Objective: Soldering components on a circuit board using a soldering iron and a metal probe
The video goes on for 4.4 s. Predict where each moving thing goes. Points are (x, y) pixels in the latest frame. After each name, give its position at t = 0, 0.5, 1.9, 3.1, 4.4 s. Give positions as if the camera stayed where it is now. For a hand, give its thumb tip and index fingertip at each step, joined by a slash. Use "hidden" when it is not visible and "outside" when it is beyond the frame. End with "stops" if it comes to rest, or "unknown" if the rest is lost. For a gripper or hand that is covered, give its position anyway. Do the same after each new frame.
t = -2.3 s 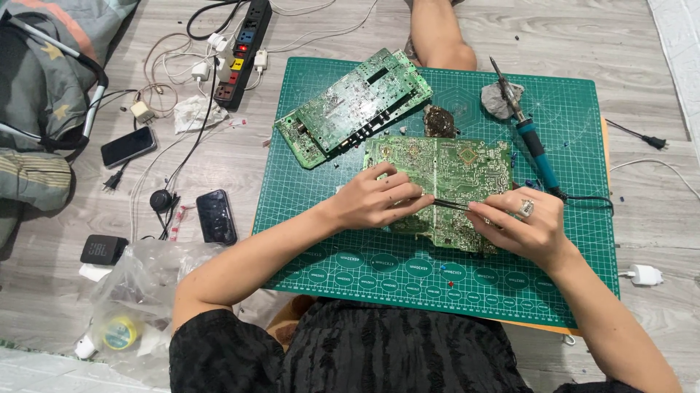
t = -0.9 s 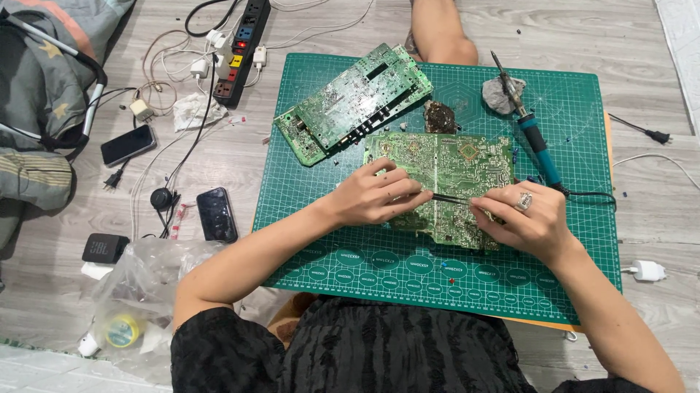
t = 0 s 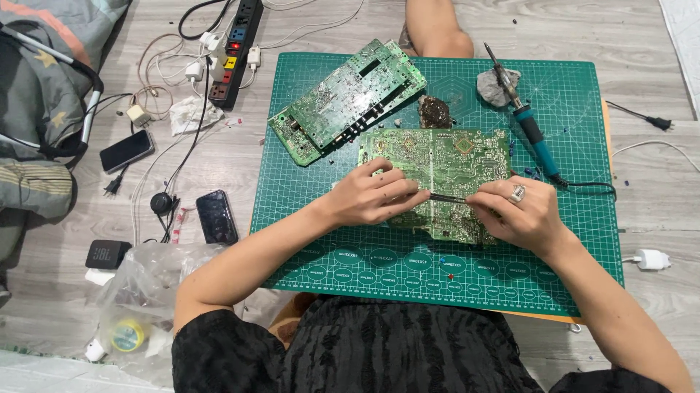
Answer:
left hand: (419, 190)/(426, 194) (419, 191)/(426, 193) (416, 196)/(426, 184) (419, 193)/(418, 184) (423, 192)/(419, 179)

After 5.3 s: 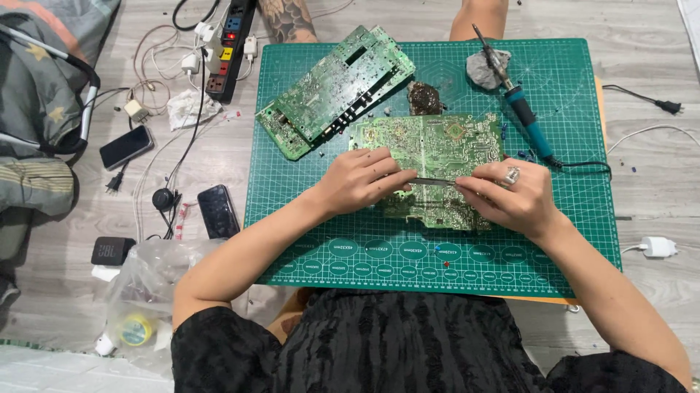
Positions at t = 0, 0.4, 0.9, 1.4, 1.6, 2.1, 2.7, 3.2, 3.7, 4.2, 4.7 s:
right hand: (463, 181)/(464, 180) (462, 179)/(463, 179) (460, 178)/(461, 180) (461, 177)/(462, 179) (460, 176)/(462, 178) (464, 181)/(464, 181) (470, 180)/(472, 178) (462, 187)/(478, 182) stops

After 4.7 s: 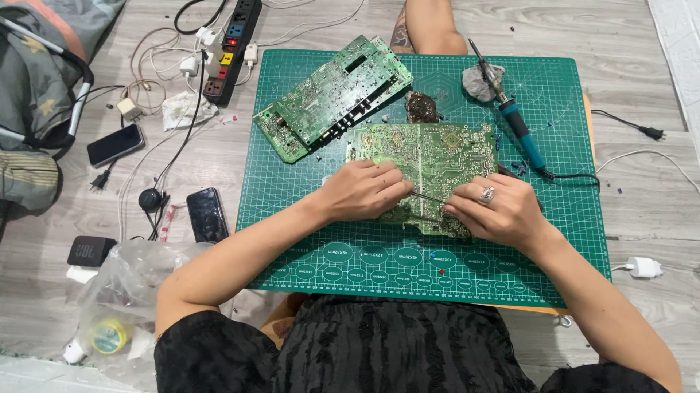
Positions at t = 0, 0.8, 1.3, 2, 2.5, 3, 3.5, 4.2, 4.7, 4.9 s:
teal-handled soldering iron: (509, 108) (507, 109) (541, 106) (545, 126) (529, 141) (529, 147) (523, 149) (520, 152) (513, 144) (514, 146)
metal tweezers: (423, 196) (402, 163) (400, 167) (394, 151) stops
left hand: (408, 188)/(406, 185) (389, 156)/(388, 152) (385, 155)/(382, 151) (386, 151)/(385, 147) (384, 153)/(390, 145) (388, 152)/(387, 149) (386, 154)/(388, 149) stops
right hand: (449, 203)/(454, 202) (513, 145)/(524, 116) (552, 142)/(555, 106) (546, 132)/(548, 125) (542, 139)/(531, 132) (544, 147)/(527, 138) (545, 146)/(524, 142) (539, 149)/(521, 142) (538, 141)/(516, 130) (539, 146)/(516, 136)

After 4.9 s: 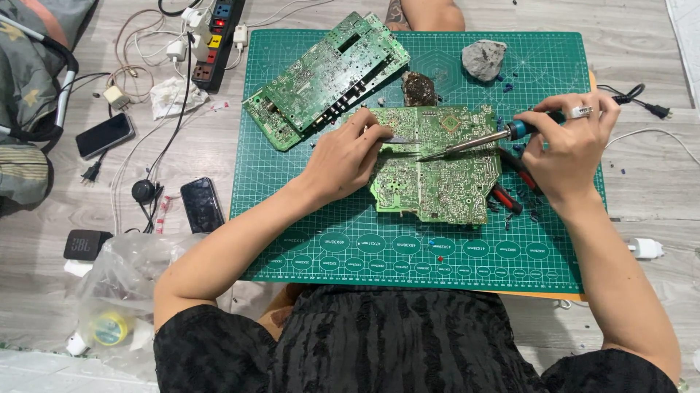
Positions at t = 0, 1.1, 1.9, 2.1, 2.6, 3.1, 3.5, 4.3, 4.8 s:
metal tweezers: (396, 140) (395, 145) (395, 147) (395, 148) (397, 147) (397, 151) stops
left hand: (379, 143)/(387, 133) (384, 146)/(383, 139) (383, 146)/(382, 140) (383, 147)/(382, 141) (384, 149)/(383, 141) (386, 150)/(384, 143) (383, 152)/(382, 145) (380, 155)/(381, 147) (389, 156)/(388, 150)
right hand: (543, 128)/(520, 119) (542, 129)/(520, 118) (544, 131)/(524, 124) (540, 127)/(518, 117) (547, 127)/(521, 118) (553, 125)/(530, 113) (551, 129)/(525, 114) (557, 128)/(536, 115) (551, 130)/(527, 118)

